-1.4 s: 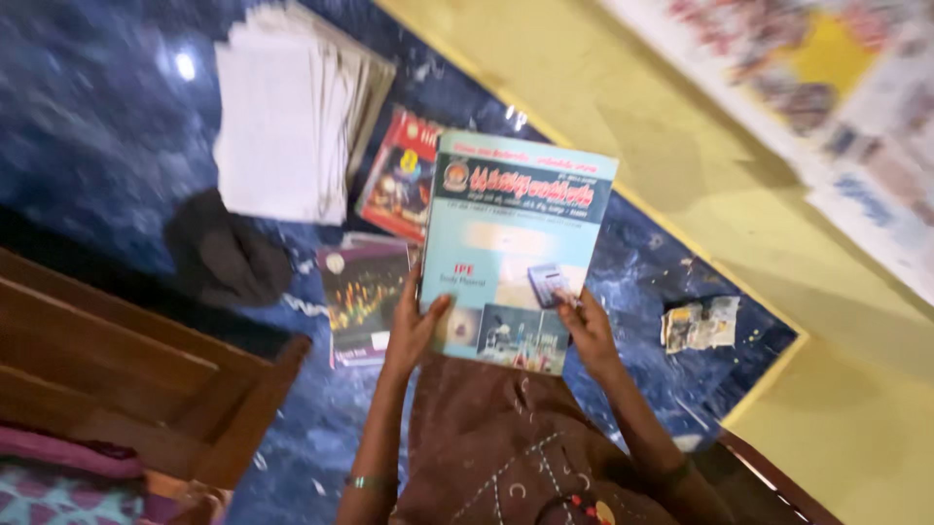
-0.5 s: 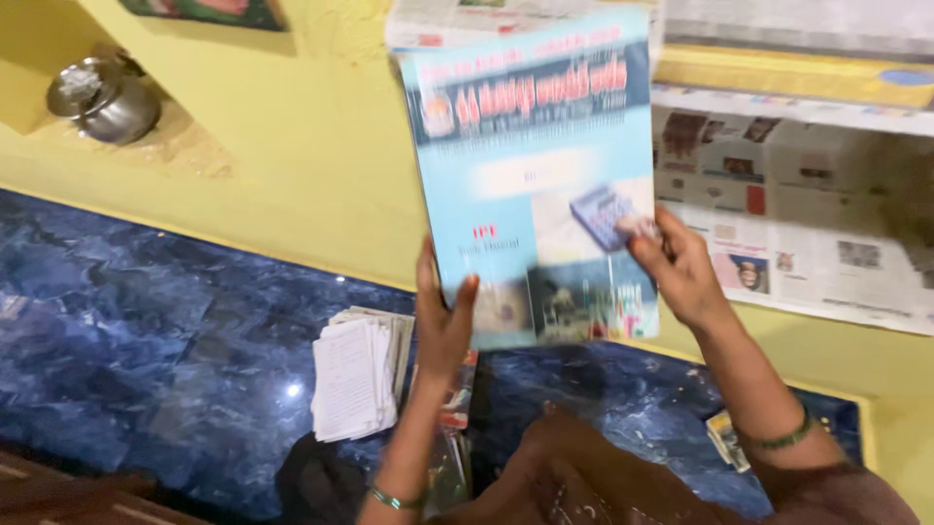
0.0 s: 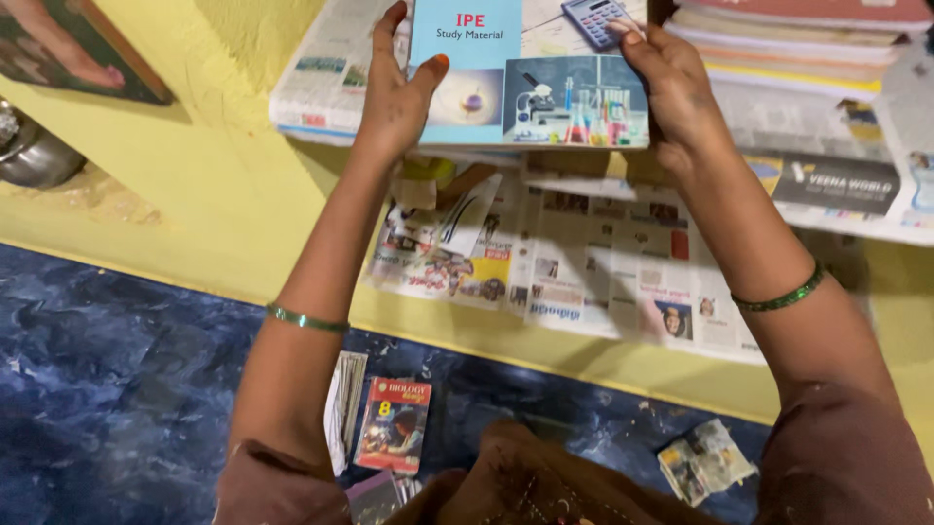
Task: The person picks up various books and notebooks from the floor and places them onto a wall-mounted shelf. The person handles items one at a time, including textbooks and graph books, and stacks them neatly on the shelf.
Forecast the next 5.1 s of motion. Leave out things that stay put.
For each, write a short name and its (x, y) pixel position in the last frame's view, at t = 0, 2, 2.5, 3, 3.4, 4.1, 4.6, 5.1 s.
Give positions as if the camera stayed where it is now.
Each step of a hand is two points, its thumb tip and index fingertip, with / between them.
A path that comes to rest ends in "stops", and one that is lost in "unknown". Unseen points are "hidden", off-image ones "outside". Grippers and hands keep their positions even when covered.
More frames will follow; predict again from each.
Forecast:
red Biology 8 textbook: (394, 424) (394, 424) (394, 424) (394, 424) (394, 424) (394, 424) (430, 426) (458, 428)
left hand: (441, 61)/(400, 2) (431, 41)/(421, 20) unknown

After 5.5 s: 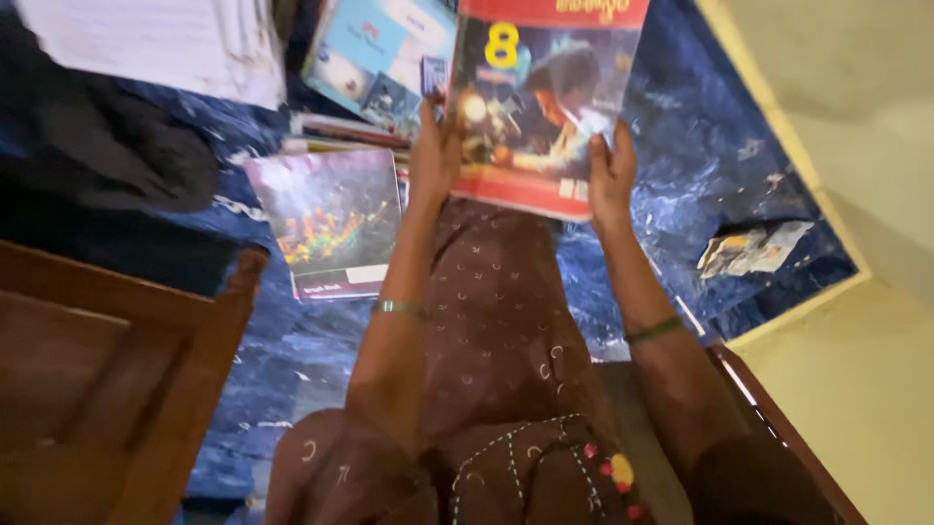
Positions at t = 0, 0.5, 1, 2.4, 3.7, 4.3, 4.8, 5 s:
red Biology 8 textbook: (540, 90) (594, 259) hidden hidden hidden hidden hidden hidden
left hand: (458, 126)/(436, 99) (439, 352)/(401, 281) unknown
right hand: (595, 137)/(604, 112) (687, 357)/(688, 304) outside unknown

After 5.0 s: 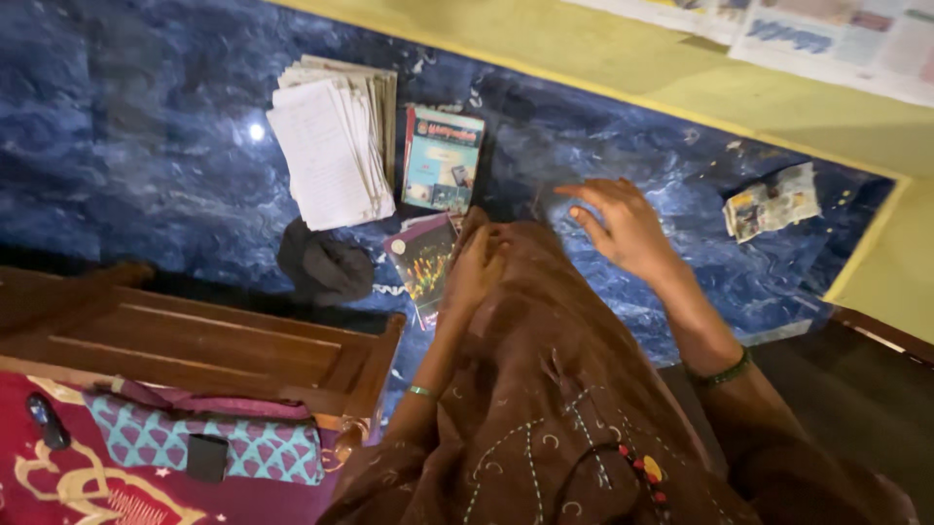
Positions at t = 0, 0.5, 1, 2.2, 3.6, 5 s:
light blue IPE maths study material book: (442, 160) (442, 160) (481, 180) (532, 178) (740, 181) hidden
left hand: (501, 250)/(497, 235) (504, 241)/(492, 225) (464, 203)/(444, 187) (494, 185)/(486, 178) (592, 263)/(571, 207) unknown
right hand: (569, 211)/(561, 189) (521, 237)/(515, 230) (524, 218)/(522, 212) (557, 184)/(565, 169) (754, 253)/(766, 216) unknown

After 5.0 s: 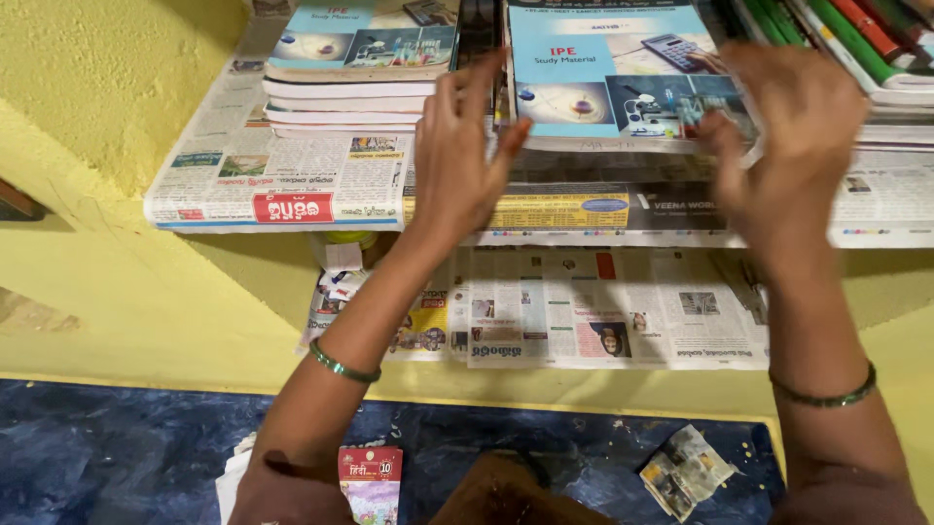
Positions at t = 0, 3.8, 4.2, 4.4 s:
left hand: (526, 123)/(499, 57) outside/(452, 505) outside outside
right hand: (725, 123)/(736, 73) (362, 419)/(369, 415) outside outside

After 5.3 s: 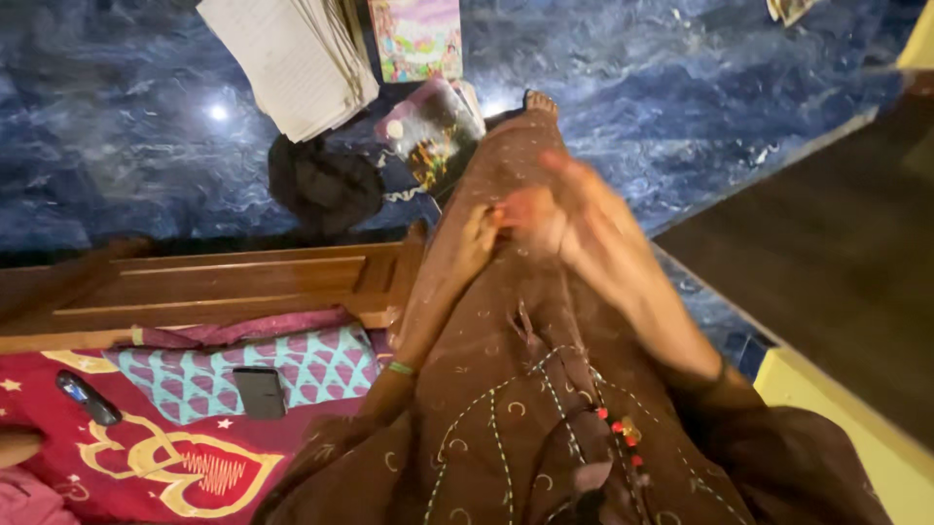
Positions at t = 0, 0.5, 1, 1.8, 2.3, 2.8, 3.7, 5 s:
purple and black graph book: (432, 136) (432, 136) (478, 140) (512, 128) (540, 111) (570, 93) (611, 88) (571, 90)
stack of assorted notebooks: (470, 105) (470, 105) (499, 181) (519, 171) (540, 148) (565, 120) (555, 126) (555, 126)
left hand: (496, 218)/(496, 211) (467, 230)/(463, 223) (428, 154)/(433, 151) (456, 116)/(463, 112) unknown
right hand: (577, 223)/(561, 196) (505, 271)/(499, 222) (505, 151)/(522, 116) (559, 138)/(564, 128) unknown

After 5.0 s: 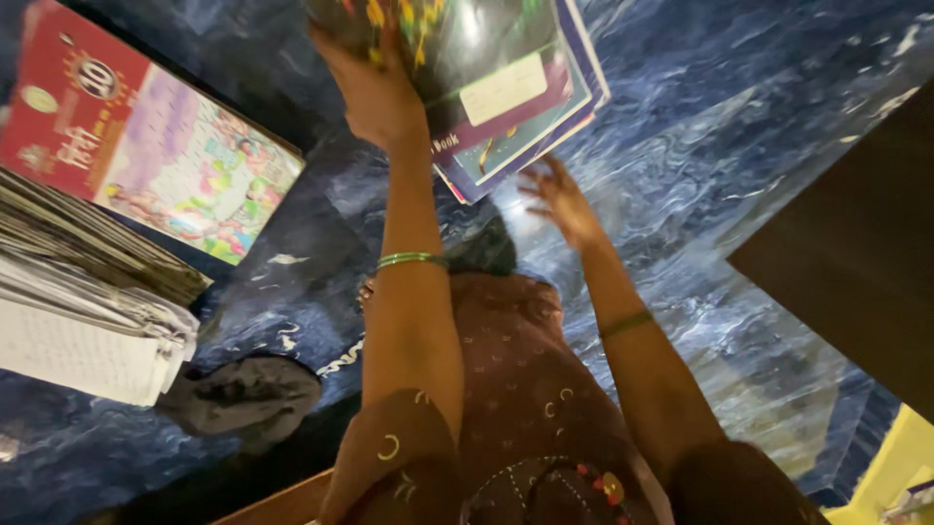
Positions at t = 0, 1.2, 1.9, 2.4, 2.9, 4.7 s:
purple and black graph book: (445, 36) outside hidden hidden hidden hidden
left hand: (390, 29)/(310, 31) outside unknown
right hand: (542, 180)/(545, 159) outside unknown

